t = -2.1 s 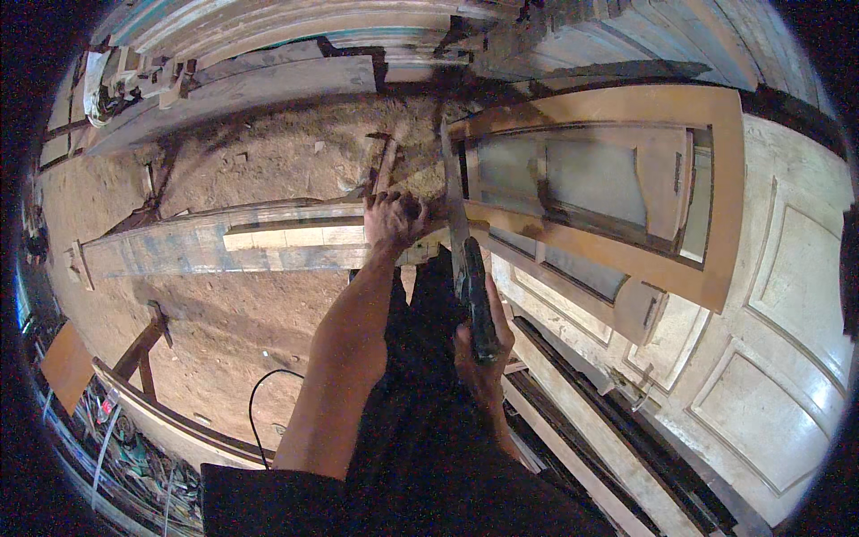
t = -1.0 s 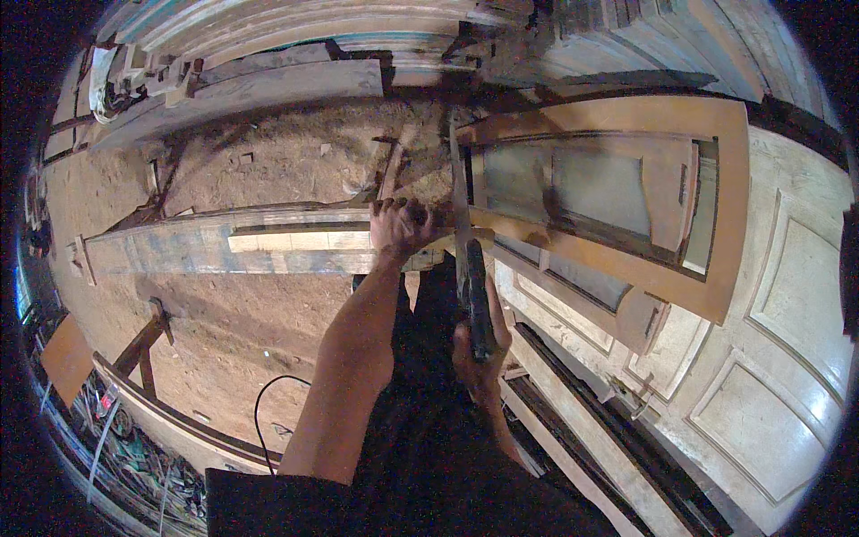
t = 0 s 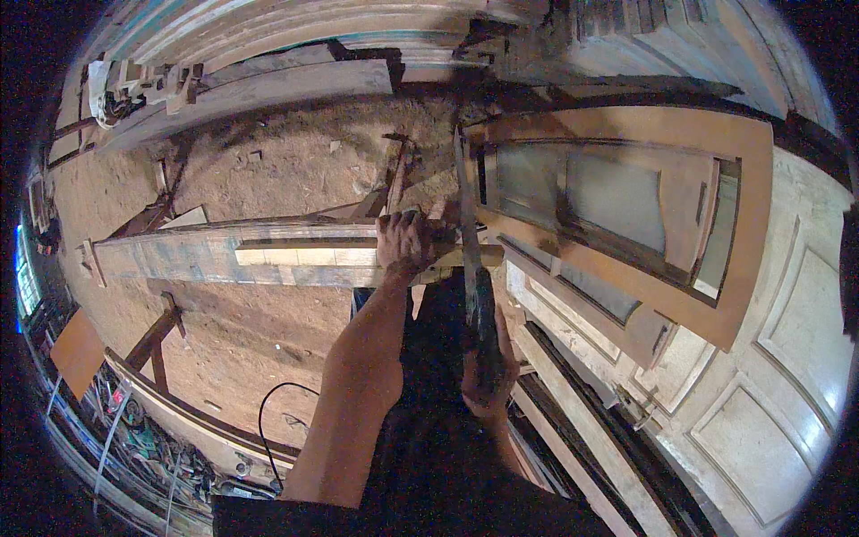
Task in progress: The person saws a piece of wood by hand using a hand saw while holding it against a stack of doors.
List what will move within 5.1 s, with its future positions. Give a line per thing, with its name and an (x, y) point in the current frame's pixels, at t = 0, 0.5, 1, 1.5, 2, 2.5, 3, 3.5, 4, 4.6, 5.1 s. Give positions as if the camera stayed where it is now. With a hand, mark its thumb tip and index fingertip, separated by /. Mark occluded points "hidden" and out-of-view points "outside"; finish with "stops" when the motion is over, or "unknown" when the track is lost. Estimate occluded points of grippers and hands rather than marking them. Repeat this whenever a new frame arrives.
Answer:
hand saw with black handle: (472, 268) (469, 271) (469, 238) (468, 249) (471, 242) (473, 259) (475, 265) (477, 284) (471, 285) (471, 323) (472, 331)
right hand: (467, 335)/(500, 298) (458, 348)/(486, 316) (450, 334)/(478, 299) (460, 336)/(487, 297) (453, 325)/(484, 290) (451, 341)/(484, 304) (457, 357)/(484, 319) (458, 366)/(492, 325) (462, 359)/(486, 323) (459, 386)/(484, 350) (456, 389)/(486, 348)

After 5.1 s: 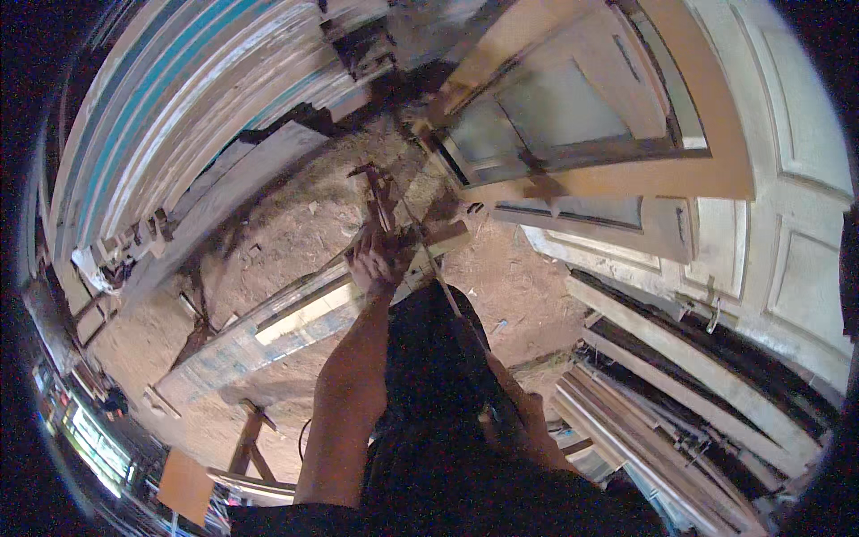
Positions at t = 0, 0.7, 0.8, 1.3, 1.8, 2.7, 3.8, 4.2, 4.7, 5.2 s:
hand saw with black handle: (456, 311) (425, 243) (448, 289) (441, 277) (450, 274) (430, 242) (444, 272) (429, 241) (429, 240) (431, 256)
left hand: (401, 250)/(382, 238) (396, 250)/(381, 237) (396, 252)/(380, 239) (392, 250)/(378, 237) (386, 248)/(376, 237) (404, 249)/(388, 227) (403, 252)/(387, 227) (409, 248)/(386, 220) (411, 243)/(389, 226) (407, 248)/(387, 229)
right hand: (467, 372)/(475, 321) (438, 325)/(447, 266) (454, 360)/(464, 300) (455, 349)/(467, 288) (456, 356)/(465, 295) (455, 328)/(463, 281) (476, 349)/(481, 299) (453, 320)/(457, 272) (453, 318)/(455, 271) (469, 343)/(471, 295)

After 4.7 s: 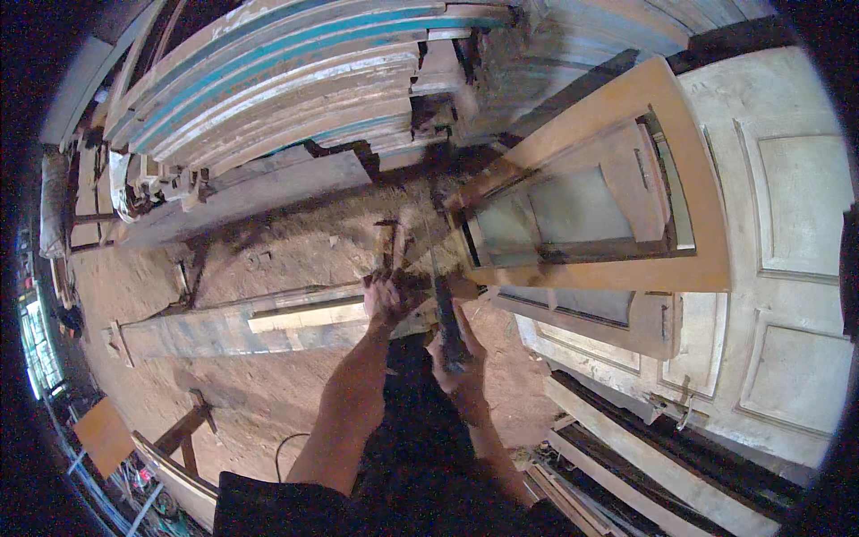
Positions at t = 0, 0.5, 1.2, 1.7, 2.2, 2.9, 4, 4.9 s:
hand saw with black handle: (440, 279) (439, 292) (456, 345) (457, 346) (460, 339) (436, 292) (453, 321) (445, 298)
right hand: (442, 355)/(455, 312) (451, 380)/(465, 335) (465, 417)/(481, 373) (467, 413)/(482, 369) (474, 404)/(486, 364) (445, 365)/(456, 324) (457, 397)/(474, 350) (448, 368)/(463, 330)

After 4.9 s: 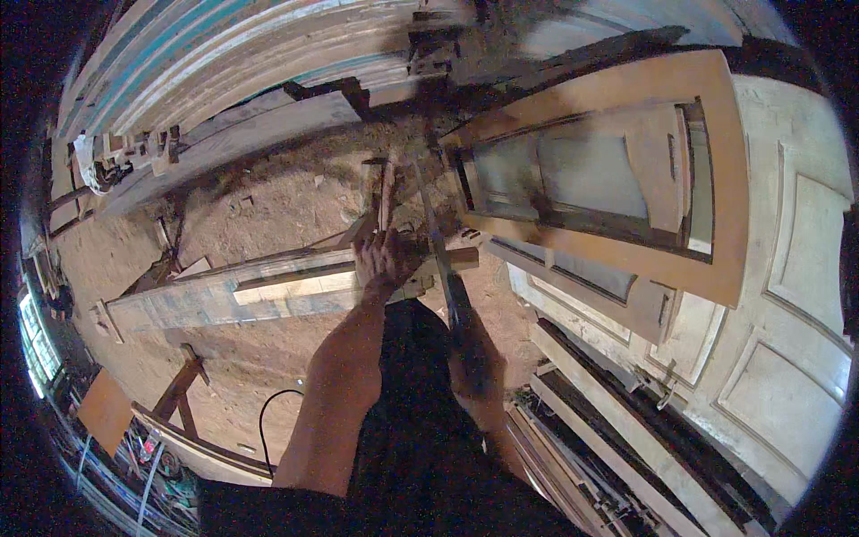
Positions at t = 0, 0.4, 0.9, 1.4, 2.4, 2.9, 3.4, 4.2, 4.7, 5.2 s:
hand saw with black handle: (448, 275) (434, 246) (443, 258) (438, 286) (466, 361) (449, 307) (470, 303) (463, 311) (476, 325) (483, 326)
long pale wood strip: (346, 279) (340, 280) (343, 272) (335, 274) (336, 269) (341, 258) (343, 241) (338, 271) (342, 263) (351, 261)
left hand: (400, 257)/(389, 229) (397, 256)/(382, 231) (406, 256)/(393, 218) (408, 240)/(390, 234) (406, 250)/(387, 231) (401, 236)/(390, 225) (402, 222)/(389, 201) (410, 262)/(392, 237) (411, 259)/(400, 239) (445, 235)/(444, 226)
right hand: (450, 351)/(467, 312) (434, 332)/(449, 297) (445, 346)/(460, 305) (437, 372)/(458, 325) (464, 425)/(488, 384) (456, 383)/(466, 343) (488, 361)/(496, 331) (459, 364)/(479, 341) (469, 381)/(488, 355) (472, 382)/(493, 361)

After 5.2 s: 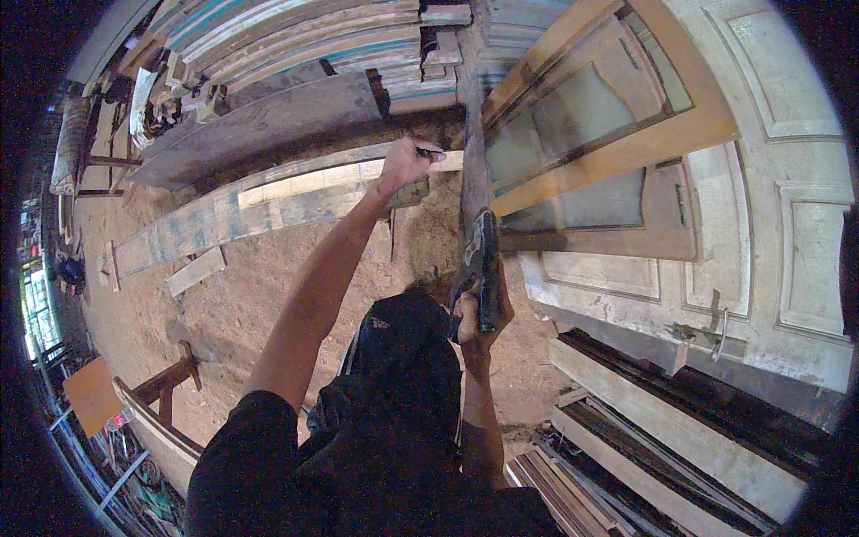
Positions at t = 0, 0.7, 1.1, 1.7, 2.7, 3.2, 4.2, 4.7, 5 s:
hand saw with black handle: (476, 208) (475, 208) (477, 208) (488, 210) (497, 232) (490, 235) (457, 216) stops
left hand: (442, 153)/(442, 149) (440, 149)/(437, 152) (437, 149)/(434, 148) (419, 146)/(425, 148) (415, 163)/(403, 138) (416, 173)/(405, 148) (425, 179)/(411, 145) (425, 184)/(404, 142) (417, 183)/(405, 143)
right hand: (469, 295)/(492, 260) (468, 292)/(491, 256) (470, 289)/(493, 254) (502, 287)/(494, 297) (515, 329)/(514, 340) (499, 334)/(501, 325) (464, 306)/(488, 274) (464, 310)/(490, 271) (468, 318)/(489, 278)

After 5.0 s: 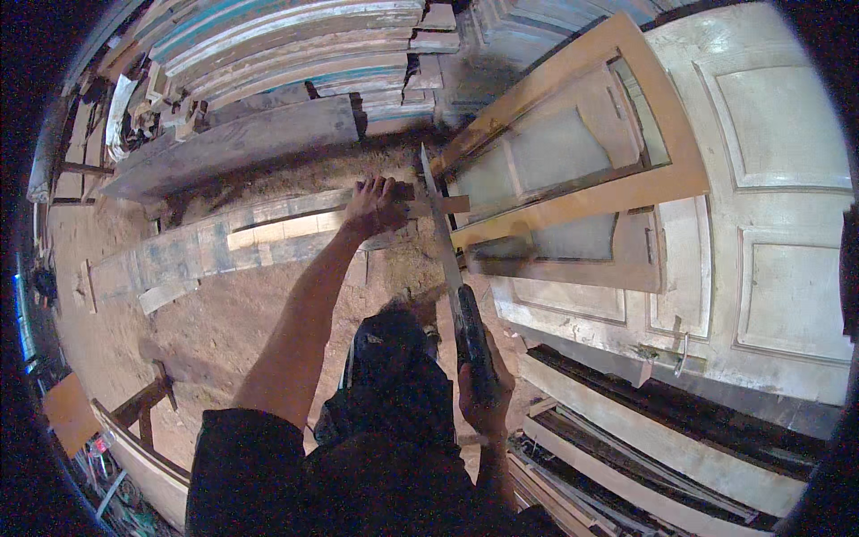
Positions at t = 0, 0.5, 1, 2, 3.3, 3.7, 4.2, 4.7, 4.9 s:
hand saw with black handle: (454, 275) (451, 268) (450, 261) (446, 285) (436, 231) (446, 267) (440, 255) (448, 262) (442, 213)
left hand: (403, 218)/(391, 177) (393, 230)/(390, 186) (395, 228)/(391, 181) (393, 225)/(393, 187) (385, 228)/(378, 184) (393, 231)/(383, 185) (390, 232)/(379, 184) stops
right hand: (467, 361)/(485, 327) (462, 362)/(485, 322) (458, 353)/(484, 315) (457, 370)/(473, 331) (433, 312)/(451, 274) (450, 351)/(472, 311) (444, 345)/(463, 301) (448, 361)/(471, 310) (439, 290)/(465, 242)

